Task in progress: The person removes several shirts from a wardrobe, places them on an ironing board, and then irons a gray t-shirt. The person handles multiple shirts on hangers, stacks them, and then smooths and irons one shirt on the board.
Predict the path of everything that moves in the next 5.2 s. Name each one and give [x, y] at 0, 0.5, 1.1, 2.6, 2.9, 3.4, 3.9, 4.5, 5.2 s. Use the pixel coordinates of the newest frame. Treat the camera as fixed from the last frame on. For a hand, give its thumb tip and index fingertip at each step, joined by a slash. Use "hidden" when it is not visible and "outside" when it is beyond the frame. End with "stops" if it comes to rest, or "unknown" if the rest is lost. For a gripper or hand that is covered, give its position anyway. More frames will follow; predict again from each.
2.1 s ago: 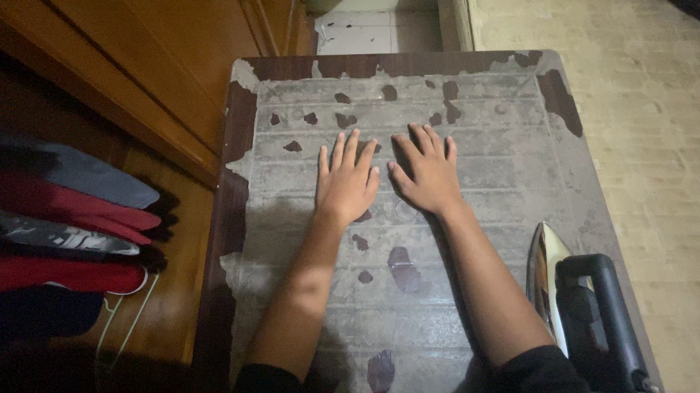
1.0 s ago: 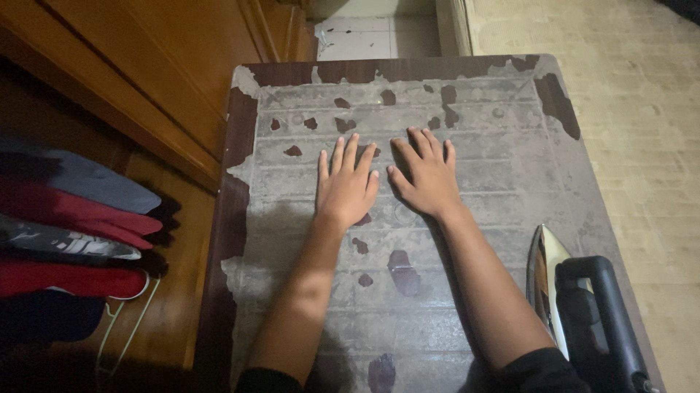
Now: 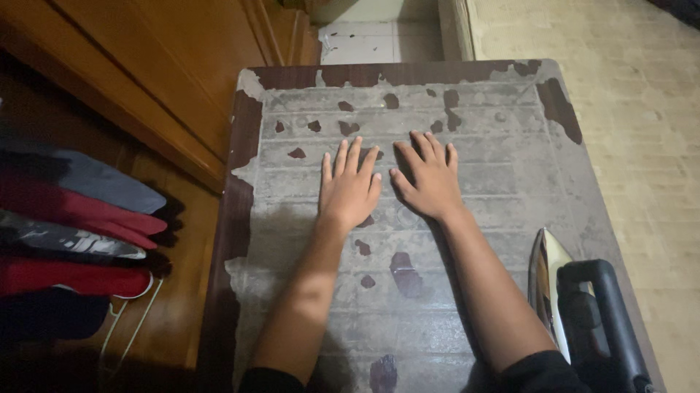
navy jersey with yellow and white trim: [52, 314] [52, 314] [52, 314] outside outside hidden outside [385, 173] [382, 215]
black plastic hanger: hidden hidden hidden hidden hidden hidden hidden outside [391, 113]
left hand: [378, 176]/[374, 146] [365, 187]/[356, 157] [166, 202]/[156, 187] unknown
right hand: [394, 173]/[399, 144] [386, 174]/[387, 153] [252, 157]/[239, 131] unknown

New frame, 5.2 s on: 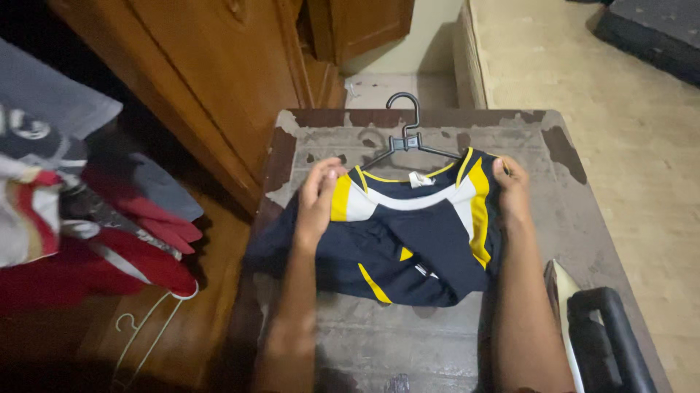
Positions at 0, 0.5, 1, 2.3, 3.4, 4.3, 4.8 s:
navy jersey with yellow and white trim: [399, 235] [389, 234] [391, 233] [394, 228] [394, 228] [393, 229] [397, 258]
black plastic hanger: [406, 145] [404, 147] [424, 146] [378, 137] [334, 120] [336, 129] [336, 129]
left hand: [330, 173]/[335, 166] [343, 179]/[343, 173] [341, 175]/[342, 175] [293, 165]/[303, 169] [308, 169]/[289, 147] [345, 208]/[337, 176] [375, 241]/[364, 207]
right hand: [497, 160]/[486, 161] [472, 168]/[474, 149] [436, 157]/[443, 151] [441, 161]/[452, 145] [377, 155]/[386, 126] [427, 189]/[439, 160] [385, 243]/[389, 199]

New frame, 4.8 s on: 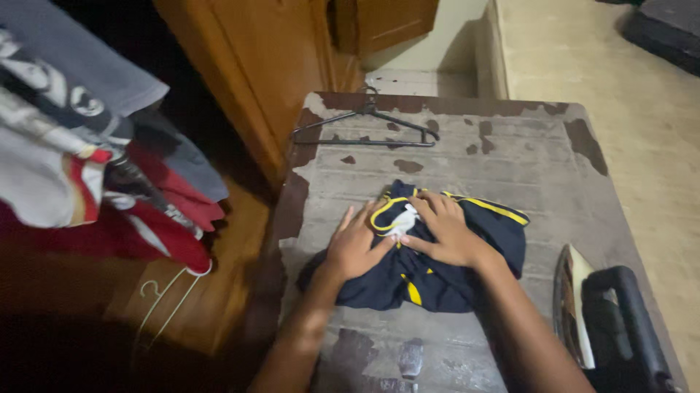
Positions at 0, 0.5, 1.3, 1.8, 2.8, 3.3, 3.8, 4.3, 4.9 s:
navy jersey with yellow and white trim: [416, 257] [405, 267] hidden hidden hidden hidden [428, 315] stops
red and white Arsenal jersey: [82, 213] [82, 213] [82, 213] [82, 213] outside outside [290, 139] [371, 179] [388, 238]
light blue plastic hanger: hidden hidden outside outside outside outside outside [410, 14] [423, 157]
left hand: [394, 238]/[387, 204] [380, 249]/[372, 207] outside outside outside outside [251, 172]/[255, 156] [356, 215]/[357, 215] [348, 178]/[349, 162]
right hand: [405, 241]/[412, 197] [402, 251]/[406, 204] [90, 152]/[64, 96] outside outside outside [377, 48]/[368, 26] [506, 130]/[505, 110] [523, 203]/[519, 192]

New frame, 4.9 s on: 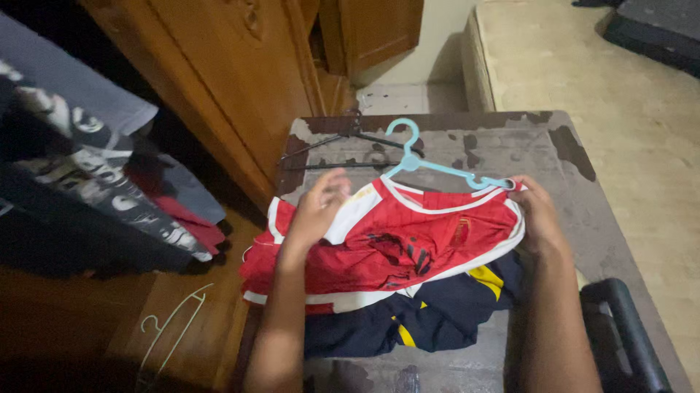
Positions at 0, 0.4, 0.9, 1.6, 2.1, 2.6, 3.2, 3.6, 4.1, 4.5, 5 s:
red and white Arsenal jersey: [388, 246] [385, 259] [390, 258] [383, 256] [375, 249] [387, 284] stops
light blue plastic hanger: [412, 164] [419, 183] [431, 180] [454, 172] [467, 154] [422, 163] [383, 115] [362, 147] [336, 134] [336, 126] [339, 139]
left hand: [344, 190]/[343, 176] [369, 214]/[371, 207] [367, 216]/[368, 212] [331, 200]/[331, 201] [307, 194]/[312, 191] [397, 256]/[394, 255] [291, 179]/[287, 167] [279, 180]/[280, 174] [272, 163]/[261, 157] [298, 165]/[266, 146] [310, 179]/[293, 155]
right hand: [513, 197]/[507, 188] [496, 210]/[491, 193] [459, 190]/[460, 182] [480, 188]/[482, 180] [496, 180]/[500, 174] [462, 173]/[466, 167] [424, 119]/[428, 128] [390, 151]/[389, 141] [392, 155]/[394, 129] [388, 151]/[393, 126] [386, 156]/[391, 131]

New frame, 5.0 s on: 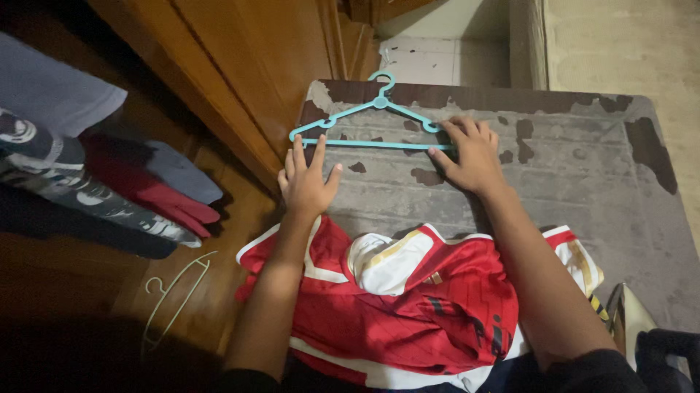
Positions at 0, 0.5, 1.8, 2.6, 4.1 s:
dark gray t-shirt with white print: [74, 225] [74, 225] outside outside [418, 221]
left hand: [340, 168]/[323, 137] [313, 182]/[302, 157] outside outside [348, 230]/[354, 216]
right hand: [432, 154]/[441, 124] [421, 156]/[420, 133] outside outside [581, 191]/[562, 192]

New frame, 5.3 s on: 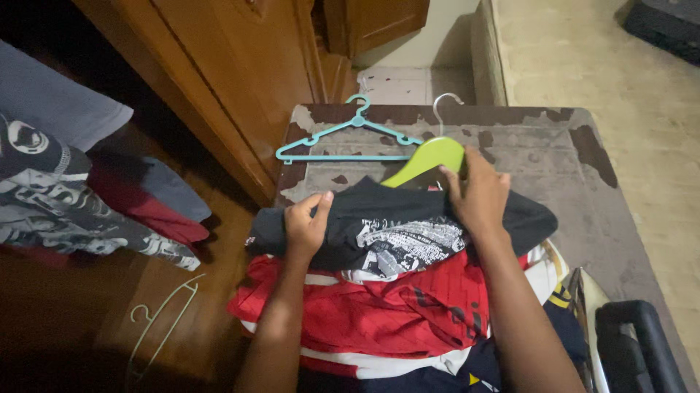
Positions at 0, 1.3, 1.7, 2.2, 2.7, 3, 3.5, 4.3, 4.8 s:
dark gray t-shirt with white print: [399, 231] [385, 235] [377, 230] [368, 228] [355, 232] [351, 237] [351, 232] [349, 235] [339, 238]
lime green hanger with metal hook: [437, 154] [402, 162] [351, 160] [319, 156] [292, 172] [285, 176] [279, 175] [311, 186] [295, 201]
left hand: [327, 194]/[326, 195] [376, 190]/[367, 174] [329, 189]/[322, 179] [309, 181]/[293, 163] [301, 163]/[276, 172] [289, 164]/[267, 174] [280, 164]/[261, 178] [314, 172]/[278, 159] [374, 203]/[366, 197]
right hand: [440, 168]/[462, 145] [411, 178]/[424, 145] [432, 179]/[430, 170] [445, 187]/[438, 170] [442, 188]/[451, 196] [435, 198]/[444, 204] [448, 192]/[453, 200] [391, 209]/[373, 188] [390, 215]/[403, 199]

